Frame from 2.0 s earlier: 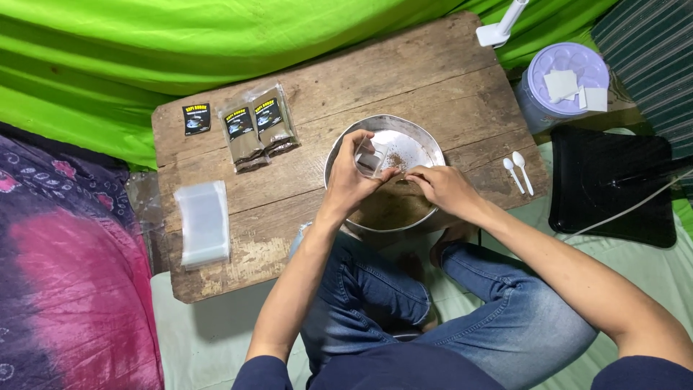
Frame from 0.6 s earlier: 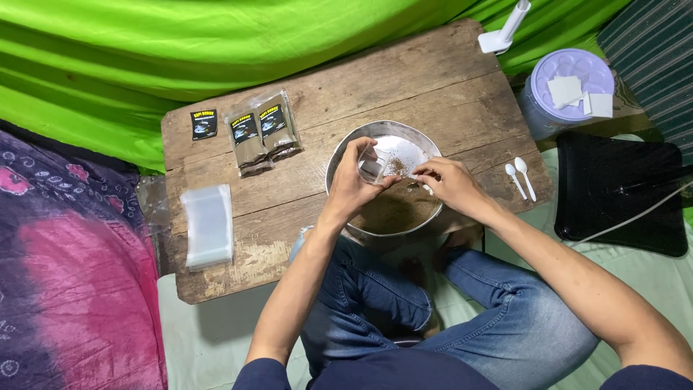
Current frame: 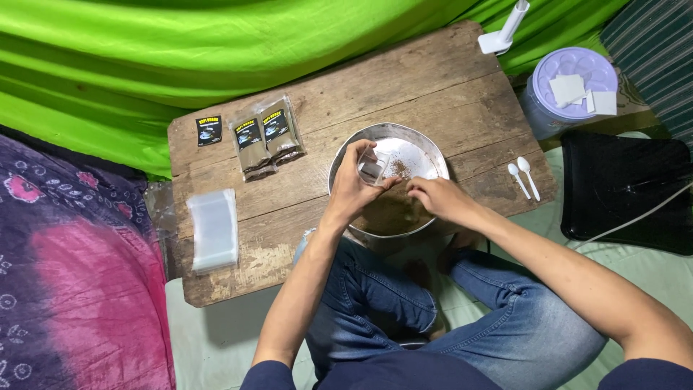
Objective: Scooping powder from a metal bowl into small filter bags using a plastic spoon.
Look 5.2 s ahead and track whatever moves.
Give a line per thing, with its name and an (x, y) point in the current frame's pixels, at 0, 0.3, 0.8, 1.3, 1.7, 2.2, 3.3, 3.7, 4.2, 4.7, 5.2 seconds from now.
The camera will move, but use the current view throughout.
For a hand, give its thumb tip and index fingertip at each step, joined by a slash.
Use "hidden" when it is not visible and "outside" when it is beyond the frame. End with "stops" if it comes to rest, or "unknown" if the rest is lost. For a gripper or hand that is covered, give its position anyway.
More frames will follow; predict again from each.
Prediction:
spoon with pale green handle: (424, 174) (426, 170) (429, 164) (443, 126) (407, 162) hidden hidden hidden hidden (446, 156) (431, 185)
right hand: (411, 196)/(410, 192) (411, 199)/(412, 198) (424, 164)/(422, 158) (465, 114)/(470, 97) (410, 159)/(406, 152) (426, 200)/(416, 194) (418, 207)/(420, 204) (422, 209)/(408, 199) (419, 191)/(408, 185) (446, 154)/(442, 147) (417, 161)/(413, 157)

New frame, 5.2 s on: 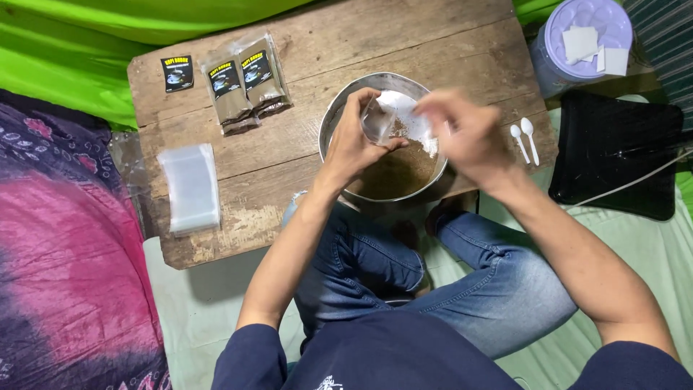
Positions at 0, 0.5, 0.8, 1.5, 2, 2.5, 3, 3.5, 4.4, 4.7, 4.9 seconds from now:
clear plastic pouch with powder: (378, 122) (373, 115) (364, 113) (436, 87) (416, 80) (395, 101) (397, 110) (388, 111) (381, 116) (387, 115) (384, 109)
spoon with pale green handle: (436, 139) (419, 166) (410, 180) (428, 190) stops
left hand: (407, 144)/(379, 89) (401, 130)/(372, 88) (401, 132)/(360, 82) (414, 163)/(406, 107) (416, 141)/(404, 103) (399, 128)/(392, 109) (391, 137)/(395, 126) (390, 143)/(388, 135) (388, 135)/(390, 131) (400, 132)/(389, 143) (392, 128)/(394, 129)
right hand: (423, 110)/(418, 106) (444, 127)/(434, 126) (407, 205)/(409, 190) (413, 141)/(402, 125) (404, 129)/(402, 106) (396, 137)/(389, 102) (393, 135)/(395, 126) (389, 140)/(388, 109) (396, 146)/(389, 112) (404, 128)/(396, 109) (402, 131)/(395, 105)

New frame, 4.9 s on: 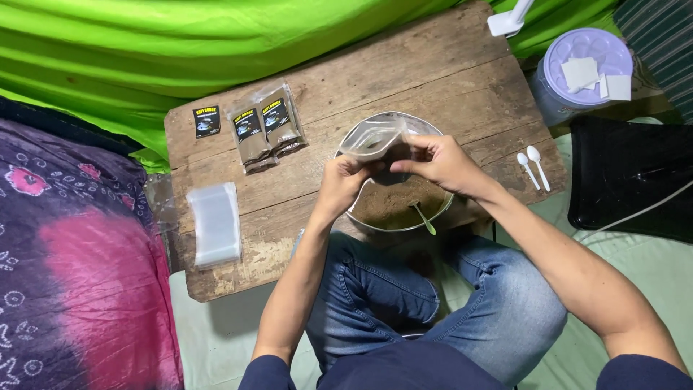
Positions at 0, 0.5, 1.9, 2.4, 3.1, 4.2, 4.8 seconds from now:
clear plastic pouch with powder: (379, 149) (384, 149) (380, 157) (384, 166) (377, 166) (381, 156) (374, 169)
left hand: (386, 165)/(388, 167) (380, 165)/(386, 162) (370, 157)/(375, 156) (383, 169)/(382, 155) (370, 159)/(375, 150) (364, 160)/(362, 126) (381, 184)/(374, 181)
right hand: (396, 167)/(389, 145) (398, 162)/(394, 151) (398, 142)/(389, 133) (396, 156)/(391, 150) (397, 144)/(393, 139) (407, 135)/(402, 123) (390, 189)/(376, 137)

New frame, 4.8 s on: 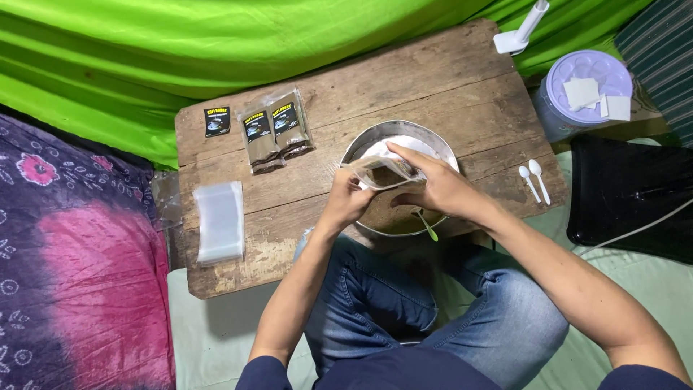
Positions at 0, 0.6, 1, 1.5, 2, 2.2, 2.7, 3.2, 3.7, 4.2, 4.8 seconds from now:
clear plastic pouch with powder: (383, 172) (406, 136) (400, 129) (398, 129) (380, 135) (375, 166) (391, 188) (387, 183) (400, 194) (382, 166) (376, 186)
left hand: (390, 187)/(383, 183) (387, 188)/(380, 143) (387, 177)/(384, 146) (393, 184)/(388, 163) (389, 179)/(379, 163) (392, 181)/(382, 155) (387, 179)/(385, 166) (389, 175)/(393, 163) (389, 184)/(389, 169) (386, 185)/(383, 167) (386, 185)/(388, 174)
right hand: (399, 193)/(386, 141) (391, 201)/(390, 183) (392, 192)/(395, 166) (391, 193)/(390, 167) (385, 184)/(385, 157) (400, 179)/(379, 150) (388, 187)/(376, 152) (387, 185)/(379, 142) (390, 190)/(375, 154) (390, 192)/(380, 161) (395, 183)/(387, 150)

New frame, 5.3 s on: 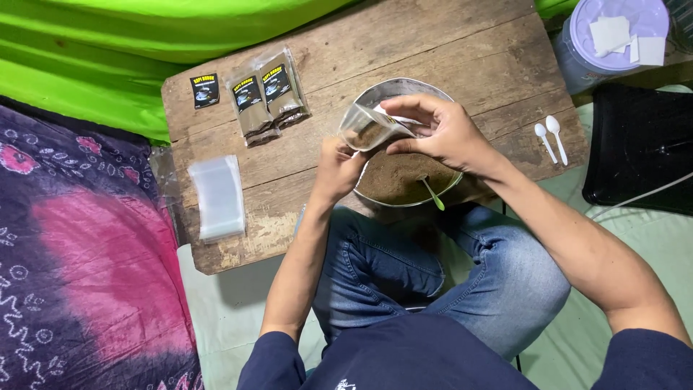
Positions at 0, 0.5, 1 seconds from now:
clear plastic pouch with powder: (370, 129) (385, 123) (378, 130)
left hand: (379, 150)/(380, 145) (388, 140)/(381, 128) (382, 141)/(370, 127)
right hand: (386, 151)/(385, 103) (396, 134)/(389, 123) (394, 137)/(387, 133)

